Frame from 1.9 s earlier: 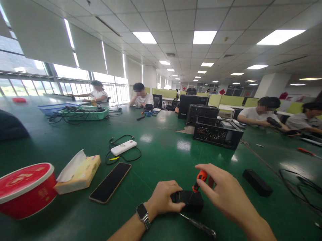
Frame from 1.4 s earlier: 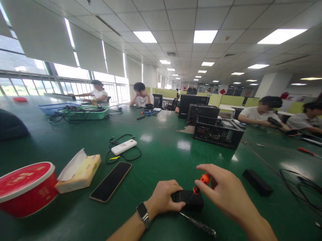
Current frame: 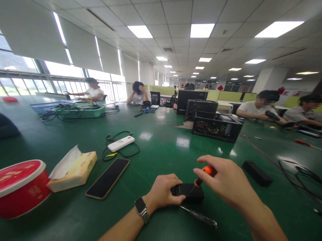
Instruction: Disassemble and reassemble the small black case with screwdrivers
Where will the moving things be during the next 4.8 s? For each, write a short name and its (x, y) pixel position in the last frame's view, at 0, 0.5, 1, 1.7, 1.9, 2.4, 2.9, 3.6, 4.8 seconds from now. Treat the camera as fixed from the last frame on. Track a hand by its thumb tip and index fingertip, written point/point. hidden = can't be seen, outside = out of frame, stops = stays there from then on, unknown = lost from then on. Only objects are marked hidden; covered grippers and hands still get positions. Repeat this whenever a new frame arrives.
orange and black screwdriver: (200, 179) (198, 178) (197, 178) (197, 176) (198, 179) (205, 169) stops
right hand: (199, 169)/(198, 164) (199, 170)/(196, 162) (199, 170)/(195, 162) (200, 170)/(195, 160) (198, 169)/(196, 164) (207, 161)/(207, 157) (206, 161)/(206, 158) (207, 161)/(204, 156) (207, 163)/(203, 158)

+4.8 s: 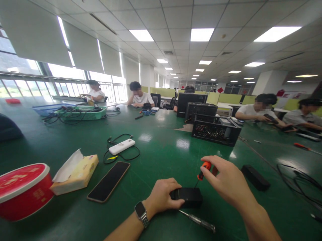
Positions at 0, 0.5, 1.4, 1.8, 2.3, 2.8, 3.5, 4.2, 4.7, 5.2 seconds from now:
orange and black screwdriver: (202, 173) (204, 176) (202, 173) (202, 174) (202, 175) (202, 176) (203, 176) (204, 180) (202, 173) (203, 176)

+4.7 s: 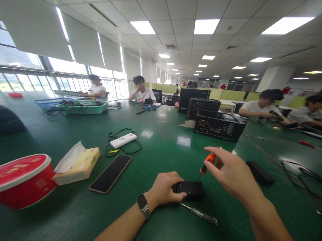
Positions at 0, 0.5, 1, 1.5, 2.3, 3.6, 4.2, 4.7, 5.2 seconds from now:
orange and black screwdriver: (205, 167) (206, 170) (208, 172) (205, 168) (207, 172) (208, 172) (207, 173) (205, 168) (206, 171)
right hand: (207, 161)/(205, 153) (207, 162)/(205, 156) (207, 162)/(206, 156) (208, 162)/(205, 155) (208, 162)/(206, 161) (208, 162)/(208, 161) (205, 162)/(207, 159) stops

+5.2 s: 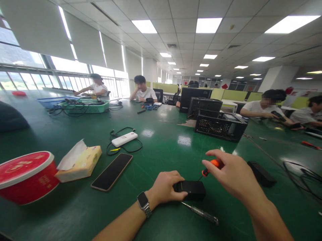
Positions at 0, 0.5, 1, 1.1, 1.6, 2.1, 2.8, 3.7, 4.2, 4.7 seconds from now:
orange and black screwdriver: (207, 170) (207, 171) (204, 170) (204, 171) (201, 172) (203, 172) stops

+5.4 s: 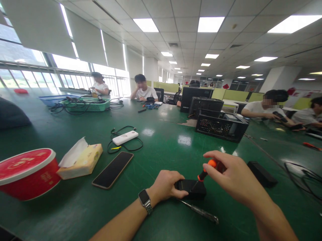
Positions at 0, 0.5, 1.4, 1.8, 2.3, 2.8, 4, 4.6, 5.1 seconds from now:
small black case: (191, 188) (191, 189) (191, 188) (190, 189) (191, 189) (191, 189) (185, 183) stops
orange and black screwdriver: (203, 175) (205, 177) (210, 160) (205, 171) (207, 174) (203, 174) stops
clear-handled tester screwdriver: (201, 211) (201, 211) (201, 211) (201, 211) (201, 211) (200, 211) (210, 191) (196, 200) (193, 201)
left hand: (187, 196)/(184, 183) (187, 196)/(184, 183) (186, 196)/(184, 183) (188, 198)/(184, 183) (189, 199)/(186, 183) (188, 196)/(185, 183) (183, 187)/(180, 177) stops
right hand: (207, 165)/(204, 161) (206, 165)/(204, 162) (215, 155)/(218, 156) (211, 171)/(212, 171) (213, 180)/(216, 171) (206, 217)/(208, 210) (212, 193)/(215, 198) (194, 210)/(190, 202) (189, 214)/(185, 209)

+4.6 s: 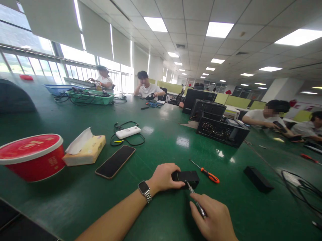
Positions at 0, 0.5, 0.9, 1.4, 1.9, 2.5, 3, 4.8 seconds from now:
clear-handled tester screwdriver: (195, 197) (191, 198) (198, 203) (199, 198) (189, 213) (190, 208) (190, 211) (190, 211)
left hand: (184, 185)/(180, 174) (184, 184)/(180, 173) (183, 183)/(180, 174) (183, 182)/(180, 174) (185, 184)/(180, 175) (185, 185)/(181, 176) (186, 186)/(184, 175) (182, 174)/(182, 169)
right hand: (192, 206)/(189, 198) (187, 209)/(183, 205) (201, 221)/(190, 195) (205, 211)/(204, 215) (197, 220)/(194, 220) (195, 210)/(192, 205) (196, 188)/(198, 170) unknown

